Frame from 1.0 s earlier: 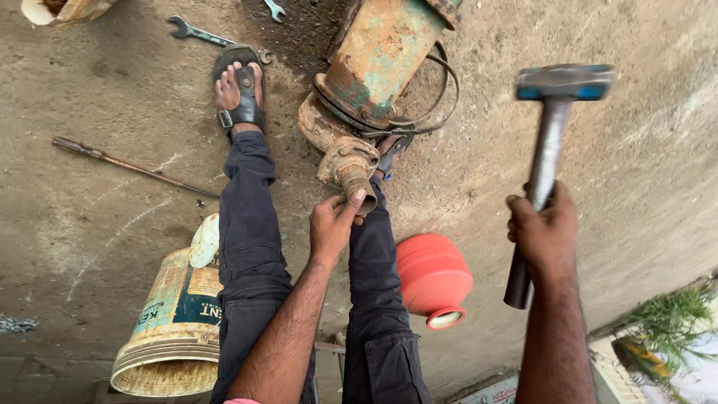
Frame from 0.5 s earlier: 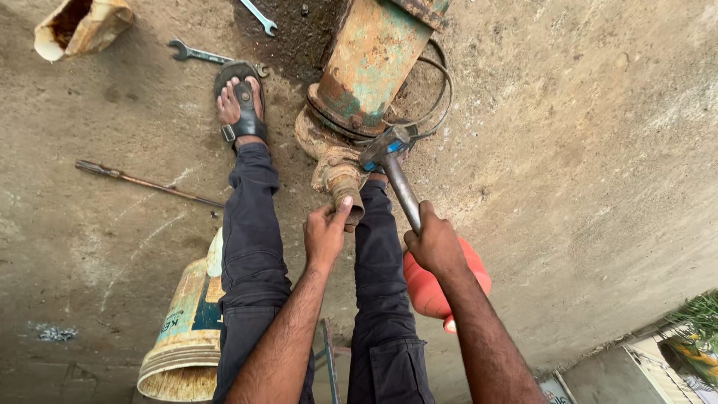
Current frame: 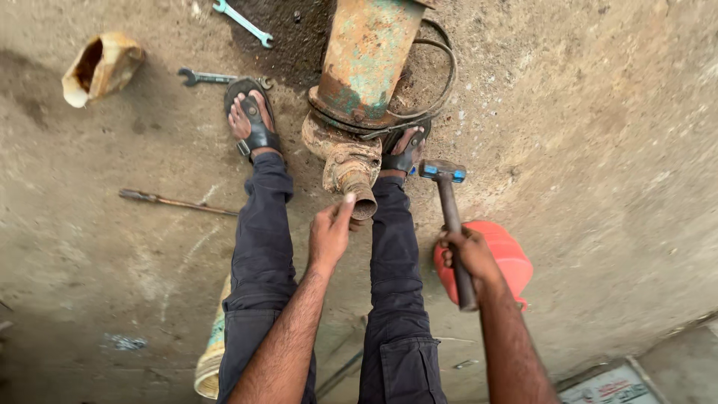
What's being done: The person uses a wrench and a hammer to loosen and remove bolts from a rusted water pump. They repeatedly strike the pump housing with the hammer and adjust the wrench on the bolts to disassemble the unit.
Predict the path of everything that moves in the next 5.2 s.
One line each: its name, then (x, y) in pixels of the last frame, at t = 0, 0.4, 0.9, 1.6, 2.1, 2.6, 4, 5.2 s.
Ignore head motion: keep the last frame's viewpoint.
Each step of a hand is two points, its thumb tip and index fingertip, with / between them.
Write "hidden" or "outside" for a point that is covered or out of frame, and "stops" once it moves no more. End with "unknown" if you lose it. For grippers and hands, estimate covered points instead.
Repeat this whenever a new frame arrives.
blue-headed hammer: (449, 208) (493, 152) (496, 105) stops
rusted water pump: (355, 99) (358, 101) (357, 107) (354, 105) (352, 102) (353, 116) (346, 129) (342, 130)
looped pump power cable: (432, 92) (432, 92) (432, 92) (439, 118) (437, 106) (437, 106) (418, 141) (412, 130)
left hand: (349, 197)/(357, 211) (327, 208)/(341, 217) (327, 210)/(339, 217) (338, 205)/(352, 220) (325, 185)/(320, 179) (329, 166)/(323, 161) (320, 189)/(313, 178) (312, 184)/(306, 173)
right hand: (444, 234)/(442, 235) (491, 182)/(499, 171) (429, 157)/(435, 140) (385, 161)/(387, 156) (390, 159)/(394, 147) (373, 172)/(367, 164) (372, 193)/(376, 191) (379, 198)/(396, 193)

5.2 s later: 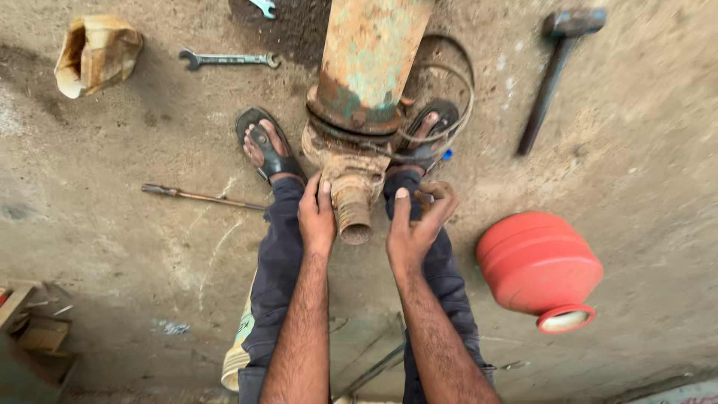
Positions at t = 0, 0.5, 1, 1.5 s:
left hand: (327, 172)/(322, 161) (331, 173)/(328, 160) (327, 178)/(324, 162) (297, 210)/(288, 192)
right hand: (404, 187)/(426, 181) (380, 172)/(385, 162) (379, 179)/(386, 169) (434, 214)/(444, 197)

